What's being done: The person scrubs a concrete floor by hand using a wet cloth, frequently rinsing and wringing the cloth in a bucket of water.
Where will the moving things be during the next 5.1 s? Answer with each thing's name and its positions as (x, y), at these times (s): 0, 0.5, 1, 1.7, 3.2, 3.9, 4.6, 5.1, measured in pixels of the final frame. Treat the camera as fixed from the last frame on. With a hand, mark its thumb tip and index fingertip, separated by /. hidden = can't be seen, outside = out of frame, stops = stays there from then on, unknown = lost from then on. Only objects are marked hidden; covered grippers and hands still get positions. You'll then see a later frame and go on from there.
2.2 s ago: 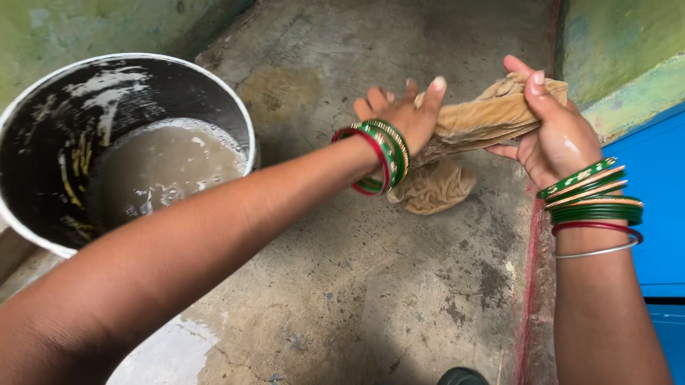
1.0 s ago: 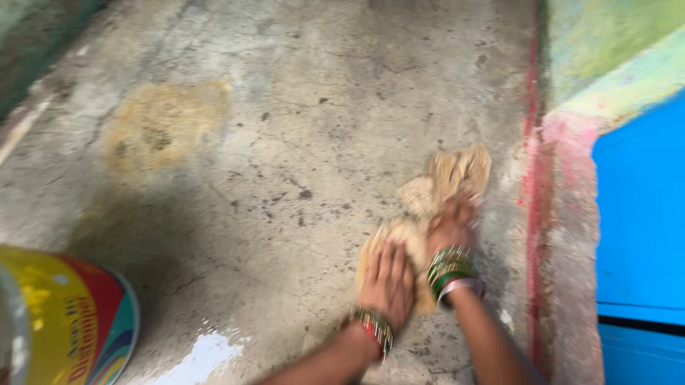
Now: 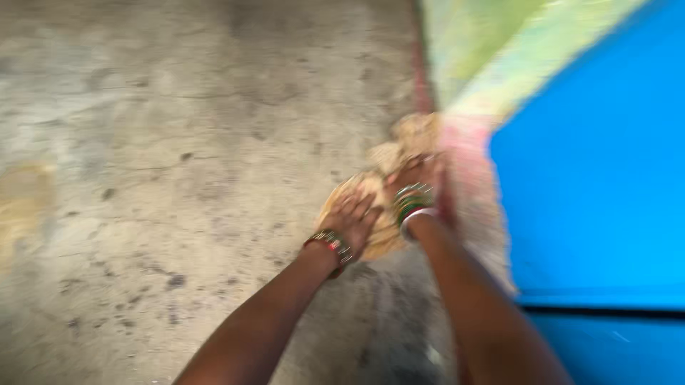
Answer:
tan cleaning cloth: (383, 182) (365, 366) (150, 253) (357, 258) (379, 325) outside (299, 353) outside
left hand: (369, 228)/(381, 205) outside (200, 338)/(150, 293) (305, 309)/(337, 259) outside/(362, 356) outside outside/(279, 363) outside
right hand: (391, 174)/(412, 155) (375, 359)/(403, 362) (155, 248)/(177, 202) (368, 246)/(408, 233) (391, 322)/(419, 288) outside (322, 332)/(354, 299) outside/(123, 379)

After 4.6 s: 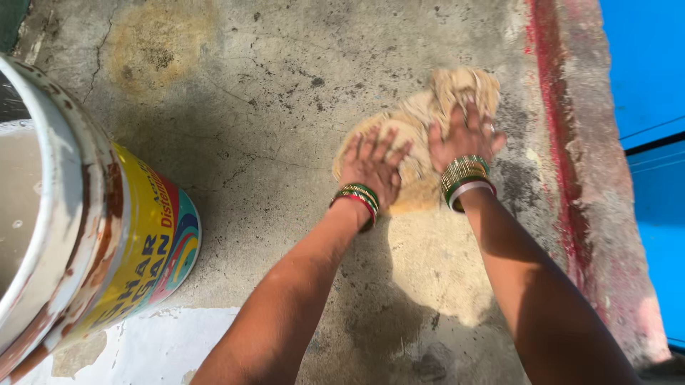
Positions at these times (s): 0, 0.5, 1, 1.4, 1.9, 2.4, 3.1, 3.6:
tan cleaning cloth: (417, 139) (278, 186) (329, 36) (454, 92) (410, 242) (345, 73) (479, 229) (261, 157)
left hand: (392, 173)/(405, 139) (304, 230)/(270, 188) (318, 64)/(311, 33) (430, 117)/(435, 88) (390, 255)/(402, 219) (335, 78)/(321, 48) (442, 251)/(463, 220) (276, 194)/(240, 155)
right hand: (434, 126)/(459, 106) (286, 175)/(288, 146) (341, 22)/outside (468, 85)/(495, 63) (420, 235)/(443, 210) (356, 46)/(377, 44) (485, 227)/(518, 212) (274, 155)/(275, 119)

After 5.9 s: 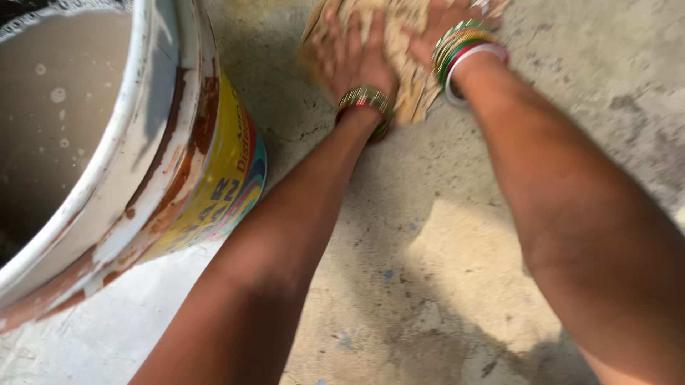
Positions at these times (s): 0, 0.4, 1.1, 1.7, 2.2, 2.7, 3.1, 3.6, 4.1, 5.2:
tan cleaning cloth: (398, 37) (342, 243) hidden (130, 106) (142, 109) (163, 103) (257, 348) outside hidden outside
yellow and white paint bucket: (118, 139) (118, 139) (118, 139) (66, 79) (32, 78) outside outside outside outside outside
left hand: (379, 57)/(372, 15) (347, 298)/(326, 250) unknown
right hand: (399, 31)/outside (346, 247)/(360, 197) unknown

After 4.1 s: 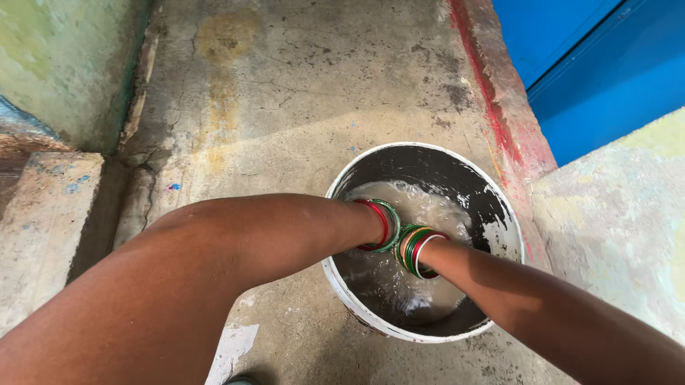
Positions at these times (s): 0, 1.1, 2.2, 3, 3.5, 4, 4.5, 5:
tan cleaning cloth: hidden (396, 197) (398, 200) (400, 214) (392, 205) (394, 188) (392, 181) (415, 110)
left hand: (387, 253)/(401, 242) (397, 164)/(398, 174) (438, 173)/(394, 139) (376, 148)/(403, 175) (405, 162)/(406, 160) (425, 169)/(415, 157) (419, 158)/(400, 146) (392, 84)/(383, 78)
right hand: (377, 244)/(390, 202) (462, 167)/(426, 170) (425, 165)/(394, 182) (423, 202)/(399, 169) (427, 160)/(405, 146) (426, 126)/(389, 132) (409, 128)/(375, 154) (456, 58)/(442, 69)

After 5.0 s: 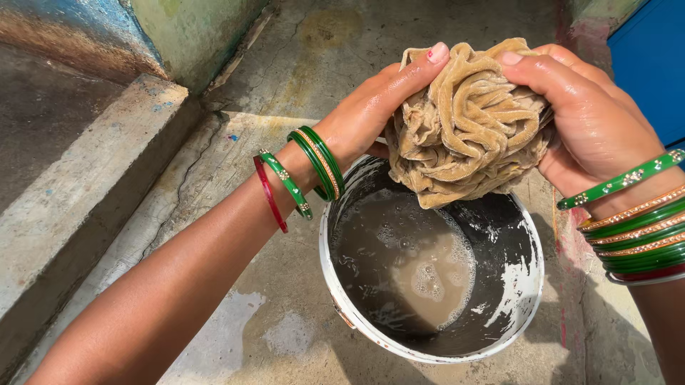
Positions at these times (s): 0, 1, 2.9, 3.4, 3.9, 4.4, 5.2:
tan cleaning cloth: (469, 123) (281, 193) (281, 193) (281, 193) (283, 188) (315, 133) (325, 149)
yellow and white paint bucket: (430, 255) (430, 255) outside outside outside stops
left hand: (436, 62)/(439, 72) (298, 142)/(297, 149) unknown
right hand: (518, 62)/(501, 72) (331, 181)/(325, 171) outside outside/(12, 113) (307, 204)/(304, 192) (349, 144)/(343, 120) (339, 135)/(374, 120)

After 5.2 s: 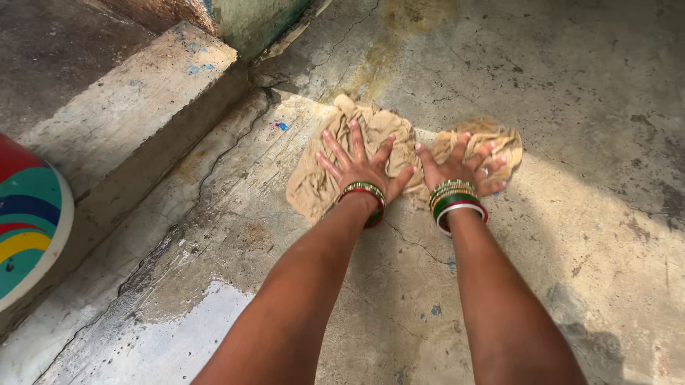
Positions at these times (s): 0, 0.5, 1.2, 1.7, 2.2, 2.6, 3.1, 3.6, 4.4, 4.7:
tan cleaning cloth: (396, 160) (372, 255) (277, 92) (242, 250) (270, 177) (139, 314) (291, 216) (193, 356) (303, 329) (409, 204)
left hand: (410, 172)/(389, 137) (406, 286)/(369, 234) (310, 132)/(285, 102) (308, 304)/(257, 263) (287, 240)/(263, 182) (214, 377)/(150, 312) (304, 262)/(278, 192) outside/(194, 340) outside/(314, 320) (427, 271)/(397, 193)
right hand: (420, 146)/(468, 133) (398, 237)/(426, 191) (296, 89)/(286, 58) (274, 247)/(252, 216) (288, 180)/(296, 140) (181, 306)/(164, 262) (308, 192)/(322, 157) (235, 345)/(204, 301) (348, 321)/(345, 270) (423, 201)/(449, 159)

